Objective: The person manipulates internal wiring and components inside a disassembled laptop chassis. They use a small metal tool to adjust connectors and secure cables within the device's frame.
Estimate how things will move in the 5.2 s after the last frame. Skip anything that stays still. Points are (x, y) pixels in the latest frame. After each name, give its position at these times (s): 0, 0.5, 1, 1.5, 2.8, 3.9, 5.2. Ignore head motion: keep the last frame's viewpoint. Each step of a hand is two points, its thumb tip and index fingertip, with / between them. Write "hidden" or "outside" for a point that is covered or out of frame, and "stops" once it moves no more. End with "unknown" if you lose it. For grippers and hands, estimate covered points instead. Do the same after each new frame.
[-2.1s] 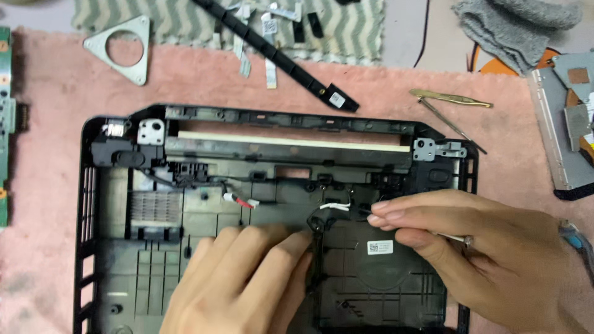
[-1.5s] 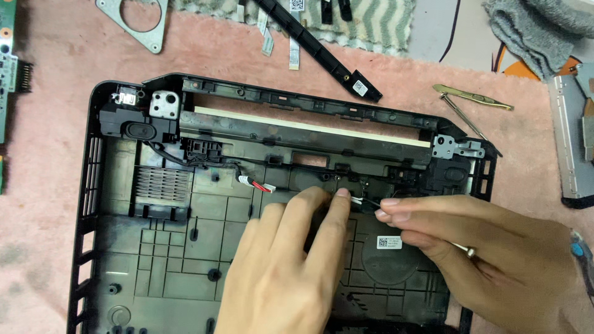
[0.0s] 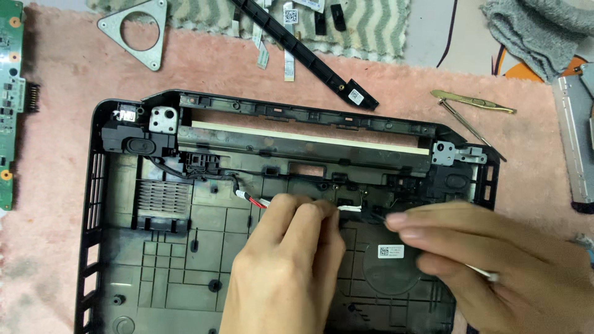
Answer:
small metal screwdriver: (455, 260) (411, 249) (381, 237) (383, 229) (416, 229) (397, 267) (398, 268)
left hand: (332, 216)/(332, 216) (332, 221)/(329, 225) (330, 221)/(320, 236) (333, 223)/(320, 243) (338, 221)/(331, 219) (302, 216)/(325, 208) (318, 224)/(307, 239)
right hand: (427, 250)/(395, 226) (400, 224)/(378, 202) (370, 218)/(367, 215) (371, 209)/(367, 215) (359, 192)/(360, 202) (376, 227)/(360, 203) (386, 243)/(354, 200)

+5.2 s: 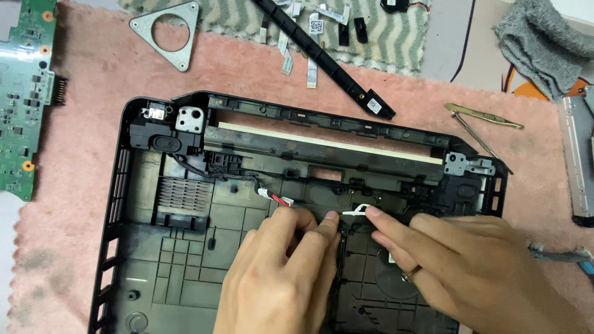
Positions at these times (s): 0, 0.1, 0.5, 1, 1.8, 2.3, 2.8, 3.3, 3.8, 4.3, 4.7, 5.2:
small metal screwdriver: (409, 274) (409, 271) (411, 247) (413, 232) (465, 247) (414, 243) (394, 237) (390, 237) (386, 238) (399, 248) (409, 248) (418, 248)
left hand: (335, 228)/(323, 242) (335, 233)/(333, 225) (340, 239)/(334, 220) (333, 241)/(331, 219) (329, 237)/(332, 225) (324, 242)/(331, 221) (324, 250)/(335, 224) (324, 246)/(336, 215) (355, 246)/(352, 219) (356, 245)/(354, 211) (355, 247)/(354, 202) (356, 236)/(360, 201)
right hand: (397, 249)/(368, 207) (390, 246)/(367, 208) (390, 219)/(377, 208) (380, 220)/(371, 211) (441, 220)/(419, 206) (391, 212)/(381, 207) (382, 217)/(375, 217) (376, 212)/(368, 206) (368, 204)/(369, 216) (403, 217)/(368, 215) (388, 226)/(370, 208) (397, 221)/(388, 214)

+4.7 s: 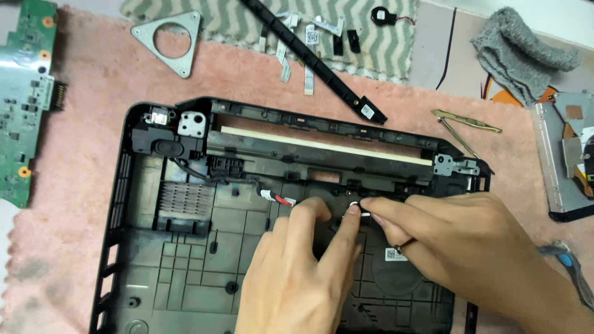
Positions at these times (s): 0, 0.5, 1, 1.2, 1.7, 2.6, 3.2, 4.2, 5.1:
black and red cable with white connector: (265, 194) (265, 194) (265, 194) (265, 194) (265, 194) (265, 194) (268, 196) (261, 213) (232, 200)
left hand: (354, 244)/(351, 202) (355, 233)/(357, 200) (351, 236)/(352, 205) (347, 235)/(351, 201) (346, 240)/(347, 203) (257, 229)/(237, 188) (282, 225)/(238, 182) (252, 222)/(236, 184) (232, 212)/(219, 212)
right hand: (384, 224)/(367, 207) (391, 220)/(382, 213) (378, 229)/(376, 209) (378, 223)/(374, 211) (376, 221)/(368, 204) (381, 218)/(372, 208) (380, 221)/(369, 213) (384, 224)/(370, 213) (388, 236)/(365, 207)

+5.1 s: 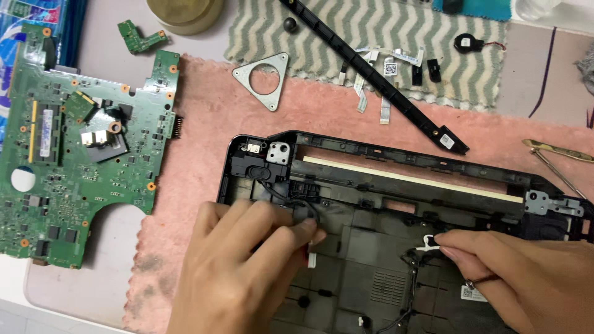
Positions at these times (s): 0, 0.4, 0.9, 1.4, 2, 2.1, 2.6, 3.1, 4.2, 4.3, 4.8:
small metal screwdriver: (484, 280) (509, 285) (362, 243) (338, 235) (335, 239) (332, 239) (331, 235) (328, 231) (322, 229) (327, 229) (344, 217)
black and red cable with white connector: (316, 223) (302, 222) (291, 217) (295, 215) (291, 214) (291, 214) (288, 217) stops
left hand: (316, 234)/(305, 233) (290, 238)/(287, 246) (282, 235)/(270, 243) (285, 236)/(271, 235) (280, 237)/(266, 239) (278, 238)/(266, 240) (274, 243)/(271, 239) (281, 240)/(274, 242) (280, 236)/(271, 242) (281, 237)/(274, 240) (283, 241)/(274, 236)
right hand: (462, 265)/(435, 231) (483, 267)/(452, 264) (378, 279)/(338, 234) (342, 281)/(316, 234) (336, 283)/(313, 239) (337, 281)/(311, 245) (340, 274)/(310, 232) (345, 269)/(314, 235) (311, 333)/(311, 234) (338, 277)/(313, 234) (341, 217)/(325, 203)

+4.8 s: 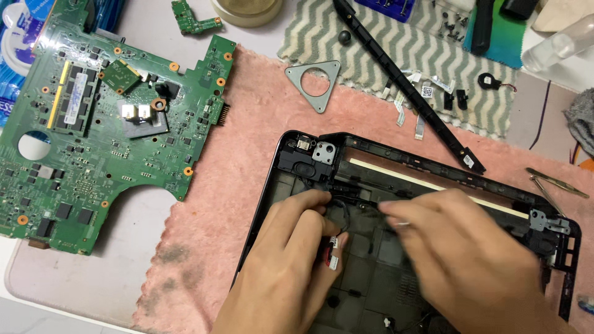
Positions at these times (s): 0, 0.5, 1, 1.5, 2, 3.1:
small metal screwdriver: (401, 223) (367, 217) (354, 229) (365, 233) (372, 233) (374, 233)
left hand: (343, 241)/(331, 236) (336, 240)/(323, 236) (329, 239)/(322, 226) (330, 240)/(322, 230) (333, 235)/(322, 237) (335, 236)/(325, 238)
right hand: (397, 222)/(382, 209) (370, 211)/(359, 202) (365, 217)/(356, 195) (362, 224)/(356, 202) (355, 212)/(353, 201) (362, 211)/(356, 204)

